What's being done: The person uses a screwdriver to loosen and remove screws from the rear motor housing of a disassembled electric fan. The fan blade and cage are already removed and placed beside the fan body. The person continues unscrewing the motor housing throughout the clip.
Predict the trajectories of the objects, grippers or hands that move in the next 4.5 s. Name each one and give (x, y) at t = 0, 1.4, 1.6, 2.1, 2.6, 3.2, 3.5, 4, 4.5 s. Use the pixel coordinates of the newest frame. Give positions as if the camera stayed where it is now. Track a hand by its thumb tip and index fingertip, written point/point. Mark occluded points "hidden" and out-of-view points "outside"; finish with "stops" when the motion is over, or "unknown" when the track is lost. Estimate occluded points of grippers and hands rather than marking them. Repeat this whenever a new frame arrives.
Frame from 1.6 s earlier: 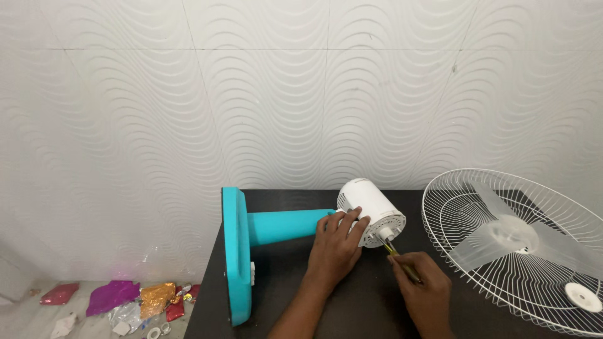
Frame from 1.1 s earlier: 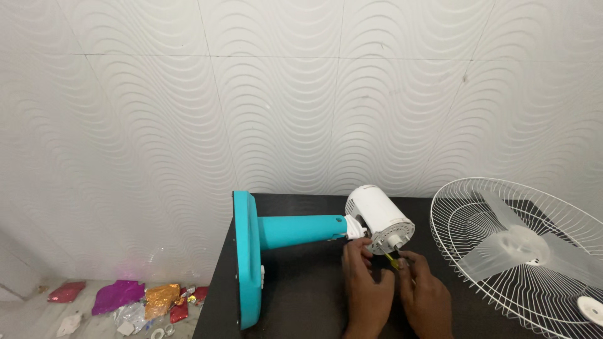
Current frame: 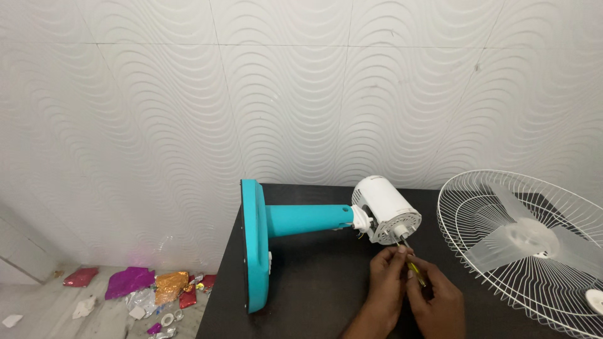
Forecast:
yellow-handled screwdriver: (413, 267) (409, 258) (406, 258) (409, 260) (412, 263) (408, 258) (407, 259) (403, 257) (409, 262)
left hand: (402, 248)/(410, 252) (401, 249)/(408, 245) (401, 246)/(405, 245) (403, 246)/(407, 244) (404, 248)/(406, 242) (402, 246)/(406, 241) (401, 249)/(402, 239) stops

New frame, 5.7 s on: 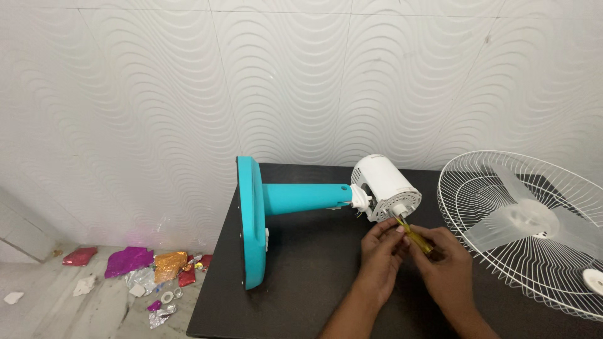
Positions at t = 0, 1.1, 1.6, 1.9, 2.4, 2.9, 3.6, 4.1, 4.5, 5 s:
yellow-handled screwdriver: (413, 235) (416, 198) (421, 207) (411, 235) (413, 239) (402, 229) (398, 226) (393, 231) (397, 225) (399, 225)
left hand: (400, 228)/(399, 220) (396, 231)/(376, 206) (394, 230)/(373, 204) (396, 231)/(375, 202) (372, 213)/(370, 209) (371, 212)/(370, 206) (378, 217)/(373, 202) (383, 224)/(377, 201) stops
right hand: (410, 242)/(412, 226) (413, 192)/(415, 196) (414, 204)/(420, 204) (404, 232)/(412, 231) (408, 239)/(410, 230) (405, 234)/(402, 229) (399, 231)/(402, 219) (398, 235)/(400, 225) (402, 234)/(401, 225) (407, 231)/(405, 222)

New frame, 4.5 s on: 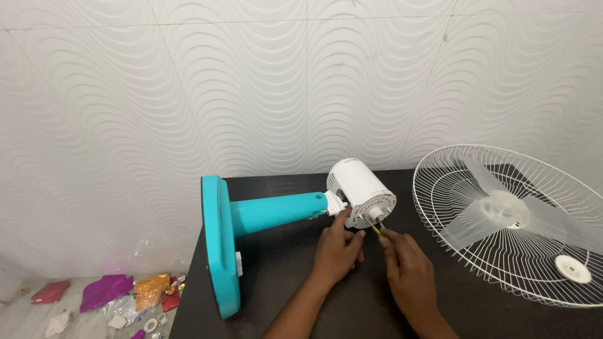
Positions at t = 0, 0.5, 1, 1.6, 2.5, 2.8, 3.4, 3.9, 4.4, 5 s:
yellow-handled screwdriver: (379, 234) (381, 233) (384, 238) (383, 238) (384, 242) (384, 243) (387, 241) (389, 242) (391, 244) (386, 232)

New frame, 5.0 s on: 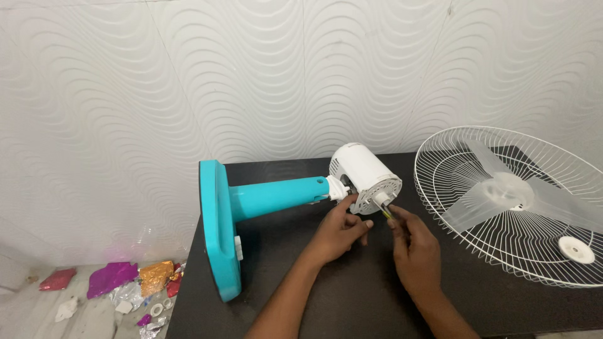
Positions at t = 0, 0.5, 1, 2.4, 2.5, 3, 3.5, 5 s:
yellow-handled screwdriver: (388, 216) (385, 203) (382, 206) (474, 199) (471, 196) (444, 183) (439, 187) (394, 220)
left hand: (372, 224)/(365, 198) (372, 226)/(364, 200) (372, 226)/(364, 199) (363, 222)/(355, 195) (362, 222)/(355, 196) (360, 223)/(352, 198) (361, 223)/(353, 200) (317, 287)/(322, 266)
right hand: (392, 224)/(394, 209) (374, 210)/(381, 199) (372, 207)/(379, 197) (455, 204)/(458, 199) (455, 205)/(461, 203) (436, 193)/(442, 192) (437, 195)/(444, 193) (384, 224)/(391, 223)

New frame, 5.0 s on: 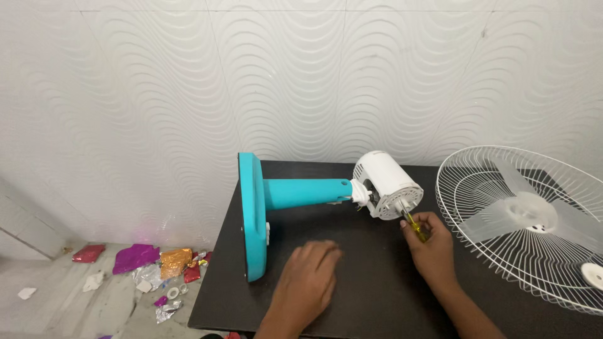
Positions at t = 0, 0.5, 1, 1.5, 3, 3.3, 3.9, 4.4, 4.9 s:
yellow-handled screwdriver: (413, 222) (414, 216) (415, 224) (431, 217) (418, 221) stops
teal fan body with white motor housing: (318, 191) (320, 189) (325, 178) (323, 179) (324, 179) (324, 179) (322, 182) stops
left hand: (333, 271)/(341, 253) (271, 243)/(237, 214) (281, 219)/(241, 200) (382, 210)/(369, 210) (345, 201)/(336, 177) (324, 187)/(330, 200) (331, 182)/(323, 179) (336, 193)/(337, 185) (338, 193)/(338, 187)
right hand: (403, 224)/(409, 225) (402, 213)/(404, 213) (403, 223)/(400, 211) (422, 216)/(420, 220) (408, 219)/(409, 229) (410, 219)/(410, 231) (407, 219)/(408, 233) (407, 219)/(411, 235) (407, 220)/(411, 237)

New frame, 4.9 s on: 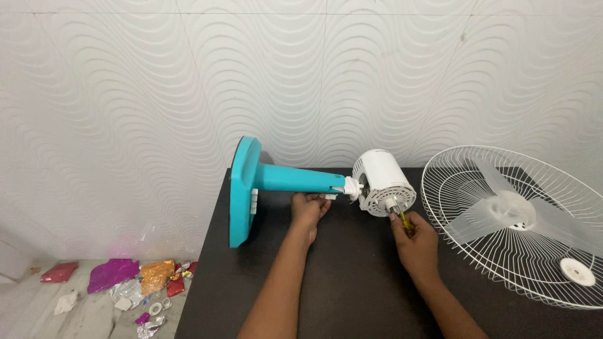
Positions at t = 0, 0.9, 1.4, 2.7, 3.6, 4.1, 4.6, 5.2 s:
yellow-handled screwdriver: (404, 219) (345, 219) (357, 215) (349, 216) stops
left hand: (325, 194)/(325, 188) (331, 195)/(319, 195) (340, 196)/(336, 192) (339, 217)/(333, 216) (324, 208)/(327, 206) (334, 212)/(332, 209) (339, 215)/(337, 219) (333, 212)/(334, 214)
right hand: (392, 216)/(397, 233) (335, 220)/(341, 233) (348, 214)/(345, 229) (340, 220)/(337, 210) (340, 220)/(338, 210) (341, 219)/(336, 211) (341, 220)/(339, 213) (338, 224)/(334, 210)

